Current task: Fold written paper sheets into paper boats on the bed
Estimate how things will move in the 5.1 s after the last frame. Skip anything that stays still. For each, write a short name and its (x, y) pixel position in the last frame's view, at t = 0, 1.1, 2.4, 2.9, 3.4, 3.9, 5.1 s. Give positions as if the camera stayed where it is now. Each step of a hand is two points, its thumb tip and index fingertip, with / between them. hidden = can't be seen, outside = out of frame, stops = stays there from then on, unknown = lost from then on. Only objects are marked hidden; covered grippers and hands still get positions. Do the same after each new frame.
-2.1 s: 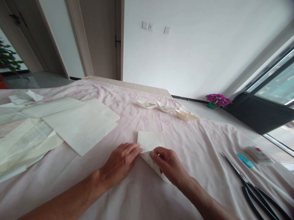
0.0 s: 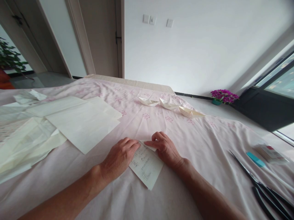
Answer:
cream paper sheet with handwriting: (147, 164) (148, 163) (148, 163) (149, 163) (150, 164) (149, 167) (154, 150)
left hand: (134, 150)/(143, 146) (135, 148)/(143, 142) (137, 145)/(141, 144) (140, 149)/(148, 144) (140, 153)/(153, 149) (142, 155)/(152, 151) (137, 151)/(149, 148)
right hand: (155, 144)/(143, 144) (156, 147)/(151, 148) (156, 150)/(151, 150) (155, 151)/(151, 150) (160, 159)/(153, 152) (152, 157)/(149, 142) (158, 140)/(152, 131)

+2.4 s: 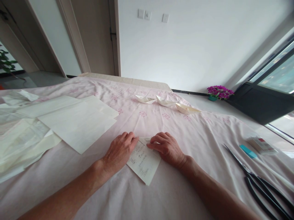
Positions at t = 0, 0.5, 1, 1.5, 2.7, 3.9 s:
cream paper sheet with handwriting: (145, 159) (146, 159) (147, 161) (146, 163) (151, 147) (151, 137)
left hand: (134, 143)/(138, 141) (137, 146)/(145, 141) (137, 150)/(149, 146) (139, 152)/(149, 147) (134, 149)/(146, 145) (139, 145)/(145, 138)
right hand: (152, 147)/(148, 147) (151, 148)/(148, 147) (157, 155)/(149, 149) (148, 153)/(146, 139) (154, 137)/(148, 128) (156, 144)/(160, 150)

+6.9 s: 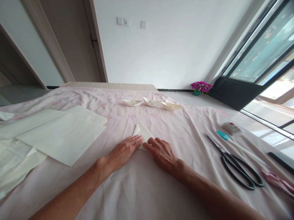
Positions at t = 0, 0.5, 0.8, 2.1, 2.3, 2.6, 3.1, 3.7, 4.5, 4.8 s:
cream paper sheet with handwriting: (143, 136) (145, 139) (145, 140) (138, 136) (137, 137) (137, 138) (136, 138) (143, 139) (149, 143) (149, 142)
left hand: (132, 147)/(144, 142) (130, 148)/(145, 143) (130, 148)/(145, 143) (136, 159)/(143, 148) (129, 155)/(136, 144) (125, 146)/(131, 138) (127, 147)/(133, 141) (131, 150)/(135, 146) (142, 158)/(148, 149) (147, 161)/(154, 148)
right hand: (149, 149)/(145, 148) (159, 159)/(149, 155) (169, 144)/(159, 142) (140, 134)/(140, 128) (141, 133)/(140, 128) (140, 134)/(140, 127) (143, 138)/(133, 130) (154, 129)/(150, 125) (162, 132)/(157, 125) (157, 143)/(155, 131)

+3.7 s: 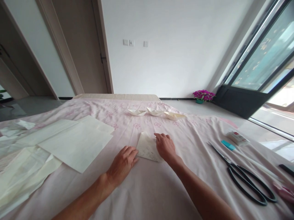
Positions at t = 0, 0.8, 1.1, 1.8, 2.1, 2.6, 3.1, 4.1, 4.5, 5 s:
cream paper sheet with handwriting: (148, 148) (153, 152) (153, 151) (152, 151) (154, 152) (145, 148) stops
left hand: (137, 158)/(140, 154) (147, 167)/(153, 158) (152, 170)/(158, 157) (153, 173)/(158, 159) (152, 171)/(159, 161) (146, 162)/(151, 155) (144, 161)/(150, 153) (143, 159)/(145, 154) (142, 160)/(145, 149) (144, 163)/(147, 150)
right hand: (158, 139)/(154, 135) (166, 141)/(161, 135) (161, 152)/(159, 141) (165, 143)/(160, 141) (168, 142)/(162, 141) (150, 138)/(148, 139) (149, 143)/(147, 140) (148, 146)/(144, 145) (152, 147)/(147, 147) (153, 151)/(146, 146)

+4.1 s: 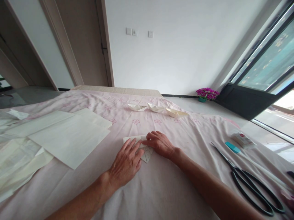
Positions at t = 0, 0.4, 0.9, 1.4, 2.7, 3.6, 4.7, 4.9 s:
left hand: (141, 159)/(143, 153) (140, 159)/(144, 148) (142, 163)/(146, 149) (134, 149)/(133, 152) (132, 148)/(133, 152) (132, 146)/(131, 148) (131, 145)/(127, 146) (130, 145)/(127, 146)
right hand: (147, 144)/(142, 143) (151, 146)/(146, 145) (152, 150)/(145, 144) (156, 142)/(158, 146) (156, 151)/(156, 152) (157, 148)/(159, 152) (158, 148)/(162, 151) (158, 148)/(162, 151)

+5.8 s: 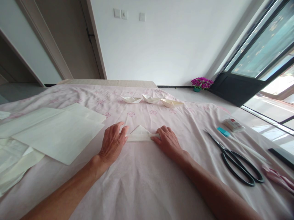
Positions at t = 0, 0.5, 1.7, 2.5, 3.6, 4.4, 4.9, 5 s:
cream paper sheet with handwriting: (139, 134) (140, 134) (142, 136) (136, 143) (140, 142) (140, 129) stops
left hand: (124, 136)/(129, 128) (130, 147)/(143, 141) (123, 143)/(125, 145) (120, 140)/(122, 137) (138, 141)/(137, 136) (136, 129)/(134, 129) stops
right hand: (153, 137)/(157, 136) (155, 137)/(156, 133) (159, 145)/(158, 143) (149, 131)/(150, 132) (150, 137)/(152, 129) (148, 130)/(144, 128) stops

